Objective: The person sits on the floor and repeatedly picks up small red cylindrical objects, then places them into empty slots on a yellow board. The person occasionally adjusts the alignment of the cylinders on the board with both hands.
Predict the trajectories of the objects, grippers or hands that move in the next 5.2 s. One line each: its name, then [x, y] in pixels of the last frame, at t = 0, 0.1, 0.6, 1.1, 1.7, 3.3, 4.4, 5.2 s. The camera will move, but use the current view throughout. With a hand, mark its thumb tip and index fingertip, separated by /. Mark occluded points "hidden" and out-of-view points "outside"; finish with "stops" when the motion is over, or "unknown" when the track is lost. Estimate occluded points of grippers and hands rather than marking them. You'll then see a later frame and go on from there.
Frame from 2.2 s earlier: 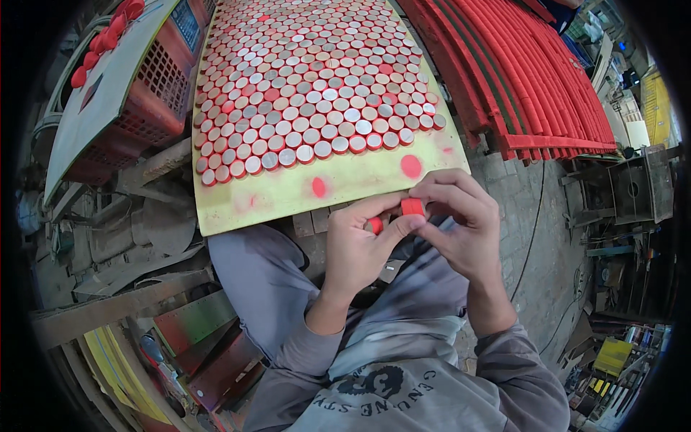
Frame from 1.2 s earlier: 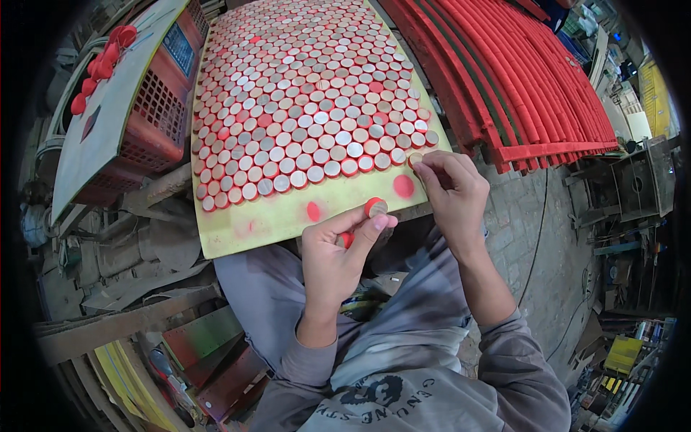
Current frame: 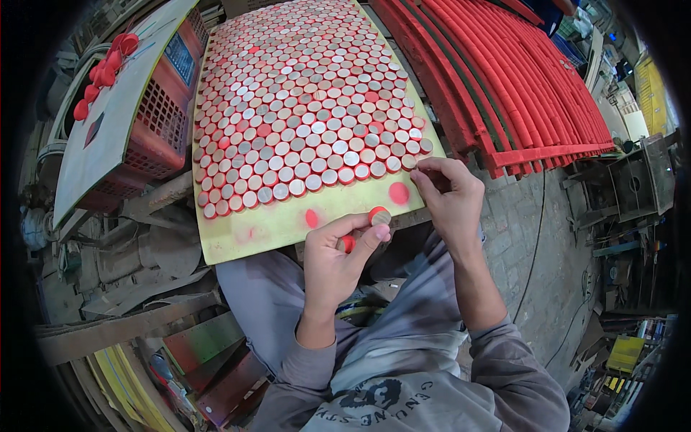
small red cylinder with grey-tan top: [379, 217] [380, 219] [432, 166] [423, 160] stops
small red cylinder with pale top: [349, 244] [349, 246] [371, 239] [402, 244] [411, 237] [430, 170] stops
small red cylinder with white top: [342, 245] [342, 247] [365, 240] [393, 247] [400, 238] [405, 250] [415, 181] [413, 172]
left hand: [382, 227]/[382, 222] [385, 227]/[385, 224] [375, 227]/[398, 212] [407, 259]/[405, 224] [408, 254]/[403, 220] [408, 268]/[406, 239] [417, 192]/[405, 173] [404, 183]/[386, 157]
right hand: [415, 177]/[421, 167] [412, 189]/[419, 172] [427, 178]/[435, 162] [431, 168]/[435, 165] [424, 186]/[431, 175] [430, 178]/[443, 159] [444, 223]/[447, 220] [445, 200]/[448, 190]

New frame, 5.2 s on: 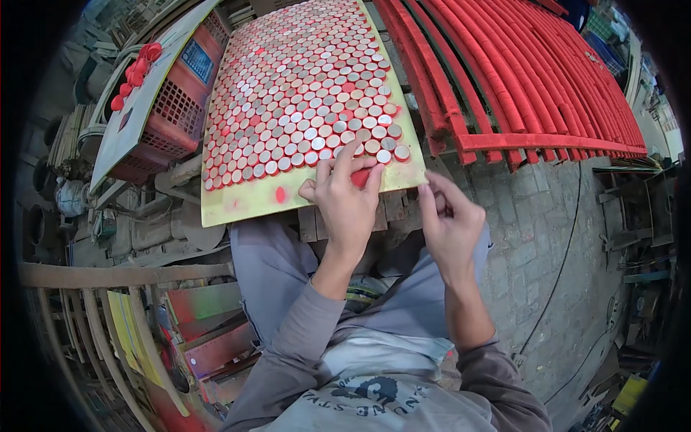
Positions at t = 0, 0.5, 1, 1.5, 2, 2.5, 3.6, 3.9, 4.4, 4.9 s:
left hand: [381, 169]/[360, 142] [384, 169]/[364, 141] [385, 169]/[362, 136] [386, 168]/[362, 140] [388, 169]/[363, 140] [259, 176]/[217, 146] [257, 184]/[244, 134] [259, 189]/[241, 133] [272, 181]/[255, 126] [275, 180]/[257, 126]
right hand: [423, 189]/[428, 179] [412, 168]/[419, 160] [412, 165]/[419, 156] [404, 166]/[418, 157] [405, 167]/[418, 155] [390, 173]/[396, 154] [330, 175]/[325, 106] [329, 179]/[327, 105] [286, 176]/[281, 127] [291, 174]/[283, 130]

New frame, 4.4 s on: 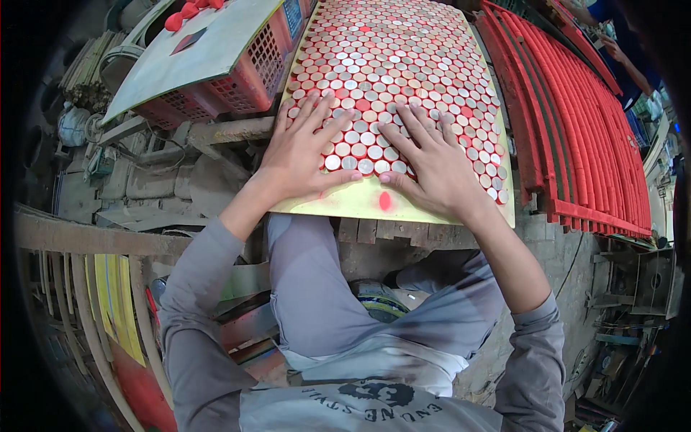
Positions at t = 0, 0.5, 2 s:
left hand: [351, 176]/[352, 110] [355, 176]/[353, 110] [324, 184]/[342, 117]
right hand: [380, 178]/[385, 123] [384, 178]/[385, 126] [410, 193]/[405, 129]

